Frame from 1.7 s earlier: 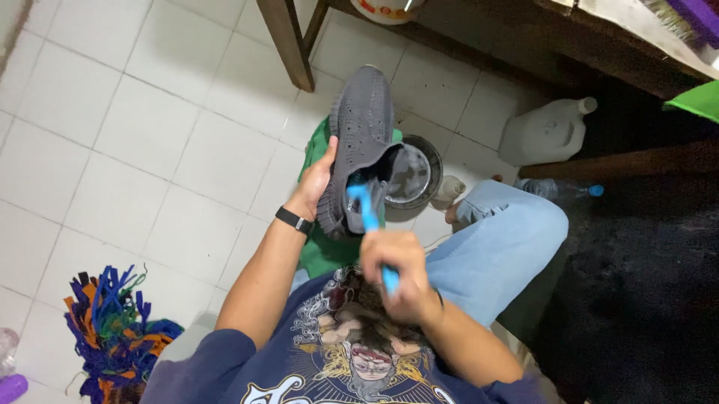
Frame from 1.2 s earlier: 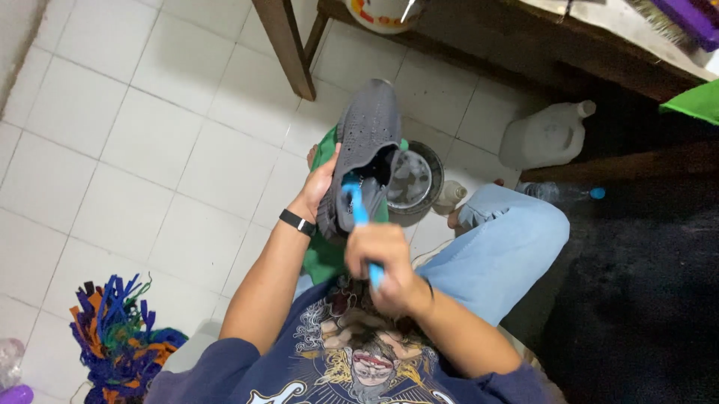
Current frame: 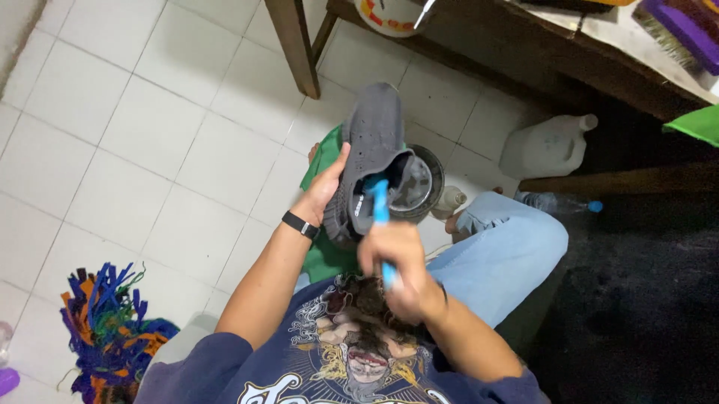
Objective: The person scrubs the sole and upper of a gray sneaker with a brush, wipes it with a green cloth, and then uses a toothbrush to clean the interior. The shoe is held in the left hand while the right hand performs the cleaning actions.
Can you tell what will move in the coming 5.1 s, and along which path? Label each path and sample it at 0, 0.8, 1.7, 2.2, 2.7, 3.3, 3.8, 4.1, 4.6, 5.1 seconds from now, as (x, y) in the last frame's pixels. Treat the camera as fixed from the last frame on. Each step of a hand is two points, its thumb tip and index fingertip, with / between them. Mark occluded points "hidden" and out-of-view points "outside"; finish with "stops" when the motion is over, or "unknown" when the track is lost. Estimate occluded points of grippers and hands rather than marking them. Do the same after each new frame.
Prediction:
gray knit sneaker: (366, 163) (369, 159) (366, 159) (366, 160) (372, 166) (373, 164) (374, 157) (375, 128) (391, 111) (373, 122)
blue toothbrush: (383, 230) (369, 243) (379, 176) (376, 202) (385, 240) (401, 200) (414, 256) (639, 126) outside (531, 62)
left hand: (322, 135)/(343, 146) (340, 141)/(363, 155) (352, 143)/(375, 153) (326, 136)/(346, 144) (353, 145)/(373, 157) (357, 151)/(372, 164) (362, 138)/(356, 137) (349, 126)/(390, 120) (359, 117)/(392, 107) (354, 121)/(388, 116)
right hand: (401, 282)/(370, 280) (421, 326)/(367, 299) (358, 201)/(364, 209) (370, 236)/(361, 246) (420, 300)/(380, 293) (409, 233)/(384, 240) (520, 291)/(440, 307) outside outside outside

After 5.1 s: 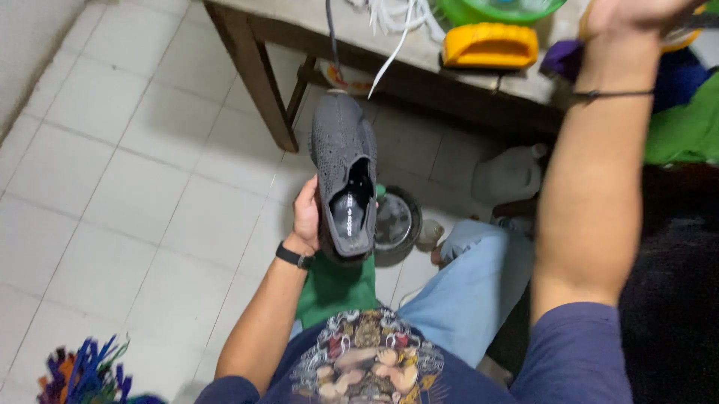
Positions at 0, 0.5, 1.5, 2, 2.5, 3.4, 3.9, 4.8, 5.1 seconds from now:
gray knit sneaker: (345, 174) (342, 198) (360, 214) (360, 221) (354, 217) (348, 211) (345, 216) (344, 212) (344, 209)
blue toothbrush: (467, 114) (364, 236) (417, 204) (408, 219) (373, 235) (404, 202) (380, 228) (399, 196) (404, 197)
left hand: (328, 175)/(358, 167) (320, 199)/(339, 194) (338, 219)/(345, 211) (339, 224)/(347, 218) (338, 219)/(347, 211) (326, 215)/(333, 212) (330, 217)/(328, 220) (320, 216)/(328, 208) (318, 216)/(324, 204)
right hand: (606, 45)/(561, 48) (409, 199)/(384, 226) (468, 166)/(440, 186) (466, 181)/(436, 197) (424, 190)/(395, 213) (462, 170)/(429, 188) (433, 178)/(406, 201) (454, 166)/(425, 183) (460, 167)/(430, 183)

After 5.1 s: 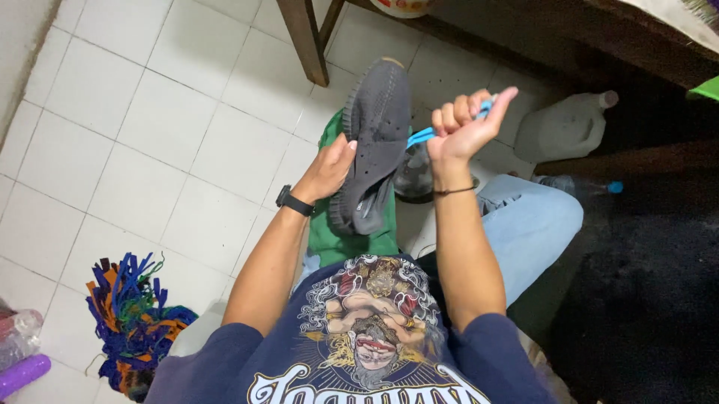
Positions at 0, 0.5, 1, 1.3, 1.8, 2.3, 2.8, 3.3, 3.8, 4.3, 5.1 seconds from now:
gray knit sneaker: (372, 144) (371, 148) (396, 177) (390, 168) (326, 112) (371, 102) (362, 108) (383, 137) (412, 183) (411, 197) (397, 186)
blue toothbrush: (442, 128) (475, 211) (490, 200) (500, 193) (515, 182) outside outside (585, 168) hidden hidden hidden
left hand: (343, 148)/(351, 136) (342, 147)/(370, 125) (387, 156)/(412, 146) (379, 150)/(402, 130) (297, 91)/(329, 66) (326, 64)/(370, 32) (310, 53)/(361, 27) (344, 82)/(377, 70) (400, 153)/(429, 136) (408, 161)/(442, 180) (373, 170)/(417, 163)
right hand: (515, 95)/(475, 114) (554, 268)/(498, 235) (463, 234)/(450, 238) (449, 237)/(438, 238) (602, 272)/(573, 262) outside outside outside/(666, 249) (467, 259)/(469, 270) (433, 249)/(446, 248) (510, 314)/(492, 305)

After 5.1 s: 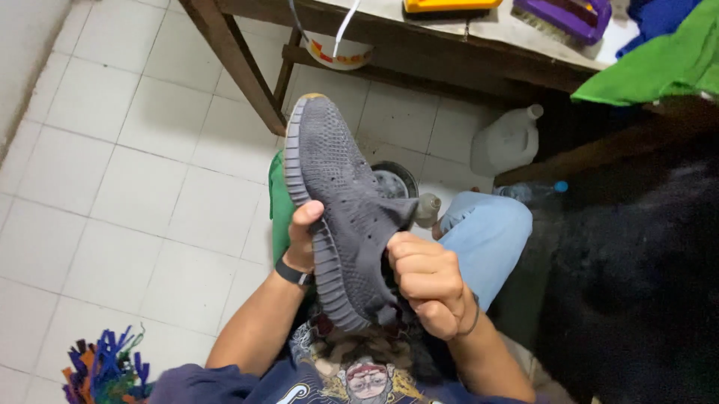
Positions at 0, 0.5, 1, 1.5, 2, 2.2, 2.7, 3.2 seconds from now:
gray knit sneaker: (343, 213) (330, 213) (326, 216) (290, 208) (309, 226) (333, 229) (325, 228) (310, 222)
blue toothbrush: hidden (421, 257) (430, 252) (552, 208) (516, 200) (437, 212) (433, 223) (479, 208)
left hand: (318, 203)/(358, 191) (297, 200)/(342, 172) (302, 183)/(326, 156) (242, 188)/(277, 165) (275, 207)/(315, 184) (310, 221)/(332, 193) (298, 220)/(325, 198) (282, 214)/(310, 195)
right hand: (425, 302)/(428, 302) (454, 316)/(457, 311) (499, 305)/(492, 294) (662, 230)/(636, 226) (617, 199)/(604, 182) (488, 184)/(473, 183) (492, 182)/(474, 189) (561, 189)/(536, 189)

